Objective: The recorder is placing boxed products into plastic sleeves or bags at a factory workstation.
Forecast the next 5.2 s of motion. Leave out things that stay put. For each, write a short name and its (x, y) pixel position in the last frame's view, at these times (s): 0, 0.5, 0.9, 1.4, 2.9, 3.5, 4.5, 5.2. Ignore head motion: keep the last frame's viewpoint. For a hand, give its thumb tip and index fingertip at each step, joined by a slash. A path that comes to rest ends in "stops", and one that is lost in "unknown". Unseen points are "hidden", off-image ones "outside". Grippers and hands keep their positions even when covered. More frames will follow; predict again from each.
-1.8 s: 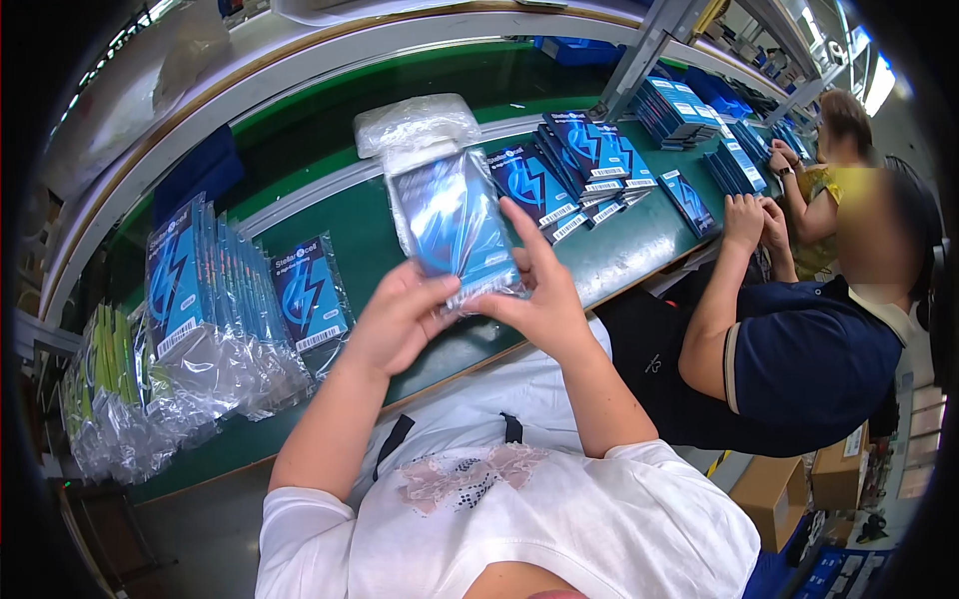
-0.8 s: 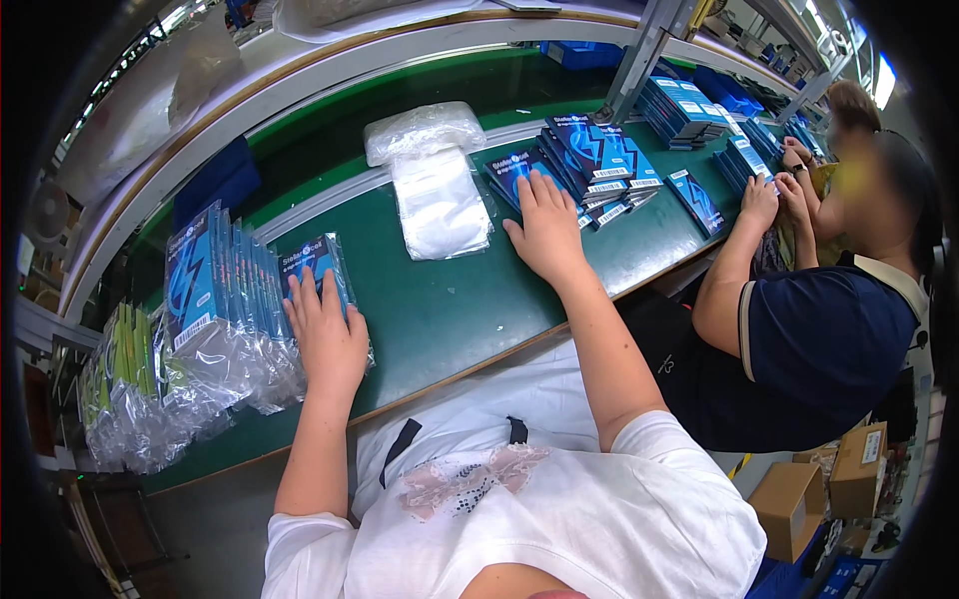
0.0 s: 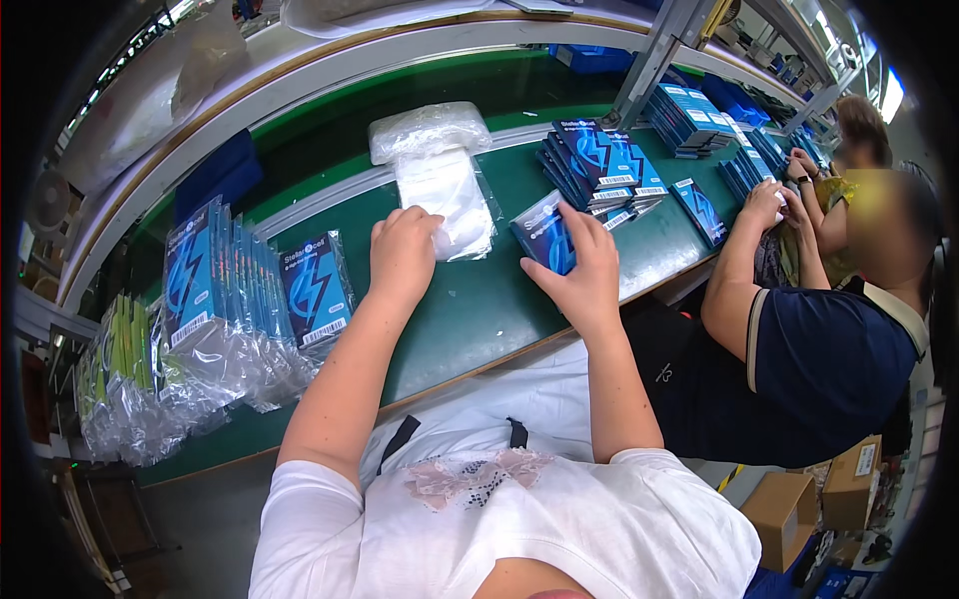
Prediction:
blue battery box: (551, 240) (482, 289) (479, 284) (474, 294) (455, 249) (482, 270) (307, 284) (307, 284)
blue battery box: hidden (560, 256) (560, 256) (560, 256) (560, 256) (560, 256) (549, 254) (509, 302)
clear plastic sleeve: (445, 204) (443, 197) (443, 199) (444, 201) (437, 209) (483, 272) (317, 302) (317, 302)
left hand: (424, 239)/(436, 225) (429, 239)/(438, 222) (415, 238)/(418, 232) (406, 247)/(410, 237) (452, 256)/(460, 233) (449, 284)/(467, 261) (425, 257)/(440, 239) (441, 247)/(442, 237)
right hand: (532, 265)/(565, 206) (497, 264)/(475, 240) (484, 265)/(467, 237) (476, 275)/(469, 238) (487, 309)/(521, 224) (472, 360)/(444, 331) (529, 268)/(569, 225) (525, 271)/(503, 259)

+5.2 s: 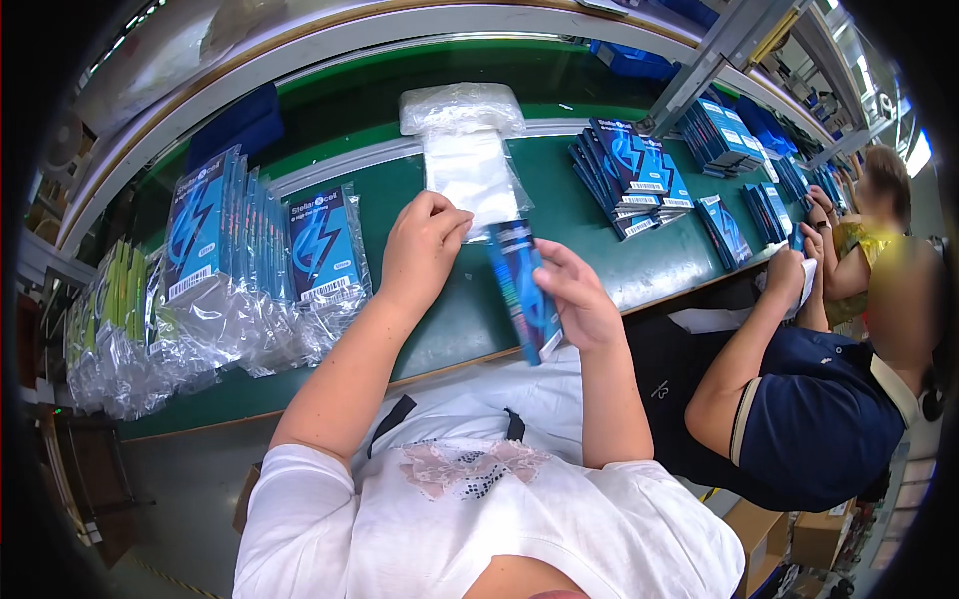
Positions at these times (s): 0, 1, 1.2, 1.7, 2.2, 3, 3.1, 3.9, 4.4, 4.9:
blue battery box: (526, 292) (491, 280) (480, 257) (571, 316) (374, 208) (314, 242) stops
blue battery box: (631, 157) (631, 157) (631, 157) (631, 157) (631, 157) (609, 162) (588, 180) (567, 261) (498, 281) (498, 268)
clear plastic sleeve: (470, 183) (479, 219) (468, 229) (568, 319) (374, 219) (320, 263) stops
clear plastic sleeve: hidden hidden hidden (470, 185) (470, 185) (470, 185) (470, 185) (469, 188) (467, 182) (478, 205)
left hand: (463, 226)/(466, 216) (481, 261)/(482, 250) (462, 251)/(473, 233) (503, 281)/(530, 276) (373, 262)/(367, 191) (462, 224)/(462, 188) (451, 217)/(458, 189) (455, 214)/(458, 207) (434, 229)/(439, 220) (464, 251)/(462, 239)
right hand: (548, 263)/(525, 247) (511, 273)/(517, 287) (502, 303)/(514, 262) (584, 311)/(579, 299) (492, 337)/(484, 295) (586, 182)/(616, 140) (577, 202)/(603, 153) (571, 230)/(540, 226) (507, 260)/(490, 229) (514, 252)/(522, 259)

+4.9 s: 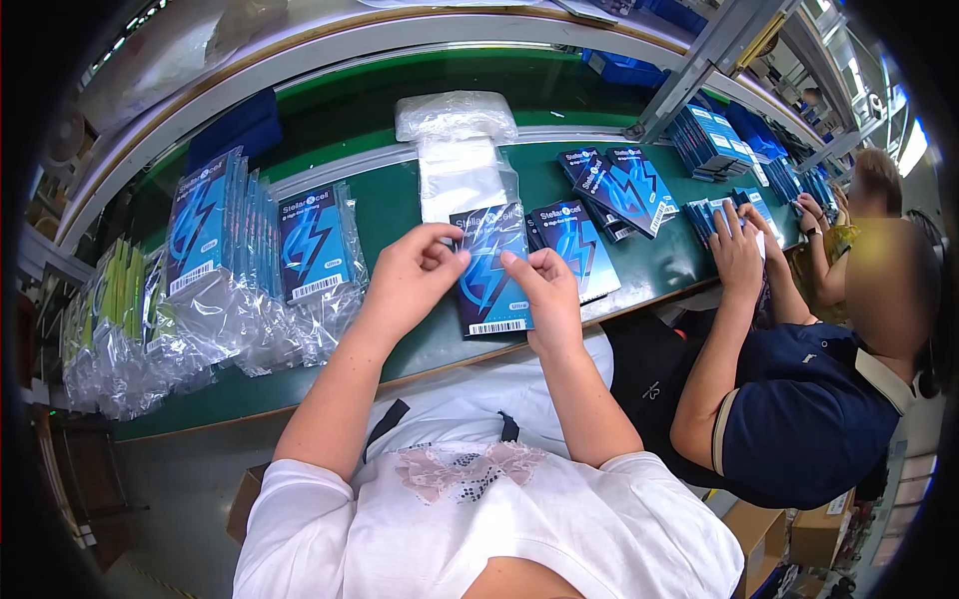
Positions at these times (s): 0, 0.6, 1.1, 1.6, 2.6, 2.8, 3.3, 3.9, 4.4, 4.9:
blue battery box: (491, 271) (504, 198) (500, 270) (312, 240) stops
blue battery box: (577, 250) (577, 250) (577, 250) (577, 250) (554, 263) (514, 289) (512, 298) (486, 292) (505, 222) (489, 275)
clear plastic sleeve: (472, 210) (504, 207) (497, 273) (320, 265) stops
clear plastic sleeve: hidden hidden (463, 191) (463, 191) (463, 189) (463, 184) (467, 192) (472, 227) (504, 236) (487, 279)
left hand: (459, 254)/(457, 242) (484, 280)/(502, 261) (453, 280)/(467, 234) (343, 267)/(316, 210) (453, 229)/(457, 216) (458, 233)/(464, 224) (450, 247)/(453, 240) (463, 268)/(462, 262) (481, 284)/(503, 277) (451, 278)/(462, 230)
right hand: (507, 254)/(515, 262) (522, 283)/(552, 214) (449, 369)/(437, 310) (503, 306)/(495, 282) (558, 243)/(559, 223) (529, 269)/(510, 248) (521, 280)/(509, 248) (505, 286)/(510, 292) (511, 301)/(555, 220) (451, 386)/(427, 333)

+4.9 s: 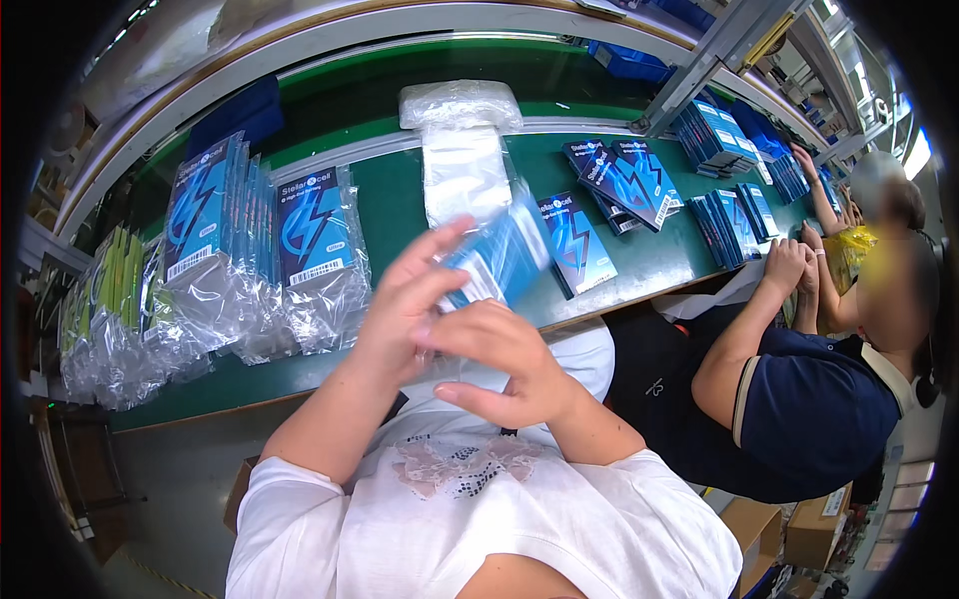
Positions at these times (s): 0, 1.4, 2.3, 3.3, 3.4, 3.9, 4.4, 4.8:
blue battery box: (496, 262) (308, 215) (308, 215) (308, 215) (308, 215) (308, 215) (308, 215) hidden
blue battery box: (575, 244) (563, 275) (515, 283) (467, 235) (472, 237) (543, 209) (536, 279) (329, 165)
clear plastic sleeve: (493, 267) (313, 240) (313, 240) (313, 240) (313, 240) (313, 240) (313, 240) hidden
clear plastic sleeve: (465, 175) (469, 180) (476, 181) (429, 181) (453, 202) (539, 226) (529, 283) (327, 182)
left hand: (456, 265)/(467, 217) (459, 225)/(465, 217) (453, 226)/(454, 222) (460, 214)/(462, 197) (480, 234)/(482, 214) (533, 303)/(552, 289) (492, 280)/(516, 260) (341, 219)/(324, 153)
right hand: (453, 376)/(430, 321) (559, 254)/(542, 244) (522, 258)/(512, 233) (481, 306)/(519, 224) (490, 295)/(544, 215) (538, 292)/(581, 216) (487, 366)/(462, 331) (498, 355)/(494, 287)

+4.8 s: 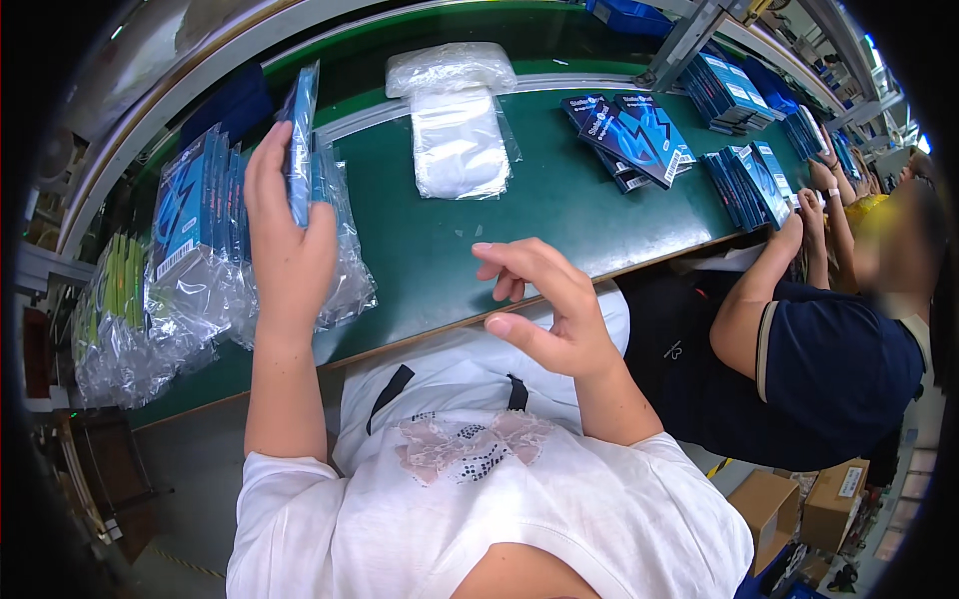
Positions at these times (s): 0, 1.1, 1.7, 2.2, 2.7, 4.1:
blue battery box: (303, 145) (289, 195) stops
blue battery box: (631, 144) (592, 131) (601, 147) (618, 164) (566, 246) (496, 271)
clear plastic sleeve: (304, 162) (298, 218) stops
left hand: (319, 197)/(296, 134) (472, 199)/(466, 165) (456, 201)/(461, 182) (450, 198)/(462, 182) (440, 213)/(456, 195) (454, 203)/(459, 185)
right hand: (489, 326)/(480, 253) (570, 152)/(595, 103) (578, 171)/(609, 119) (580, 183)/(641, 132) (589, 199)/(520, 214) (504, 242)/(472, 216)

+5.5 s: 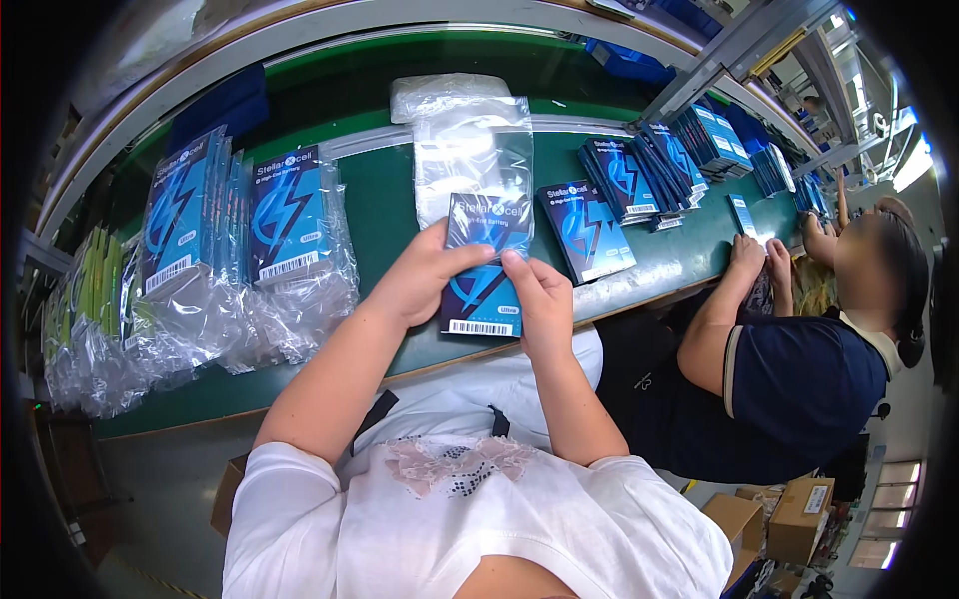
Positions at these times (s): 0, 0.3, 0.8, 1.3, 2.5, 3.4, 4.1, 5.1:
blue battery box: (487, 265) (498, 197) (534, 301) (277, 221) stops
blue battery box: (587, 231) (587, 231) (587, 231) (587, 231) (579, 227) (481, 257) (486, 262) (478, 282)
clear plastic sleeve: (482, 183) (498, 200) (530, 304) (288, 248) stops
clear plastic sleeve: hidden hidden (459, 182) (459, 182) (462, 183) (458, 156) (459, 170) (470, 210)
left hand: (483, 243)/(480, 217) (483, 252)/(505, 233) (492, 273)/(519, 249) (314, 234)/(298, 181) (438, 238)/(455, 218) (452, 201)/(452, 194) (429, 204)/(429, 194) (473, 249)/(460, 240)
right hand: (503, 269)/(508, 268) (508, 280)/(559, 202) (477, 352)/(473, 307) (540, 283)/(548, 249) (587, 229)/(591, 214) (500, 234)/(479, 209) (492, 248)/(490, 203) (501, 272)/(507, 282)

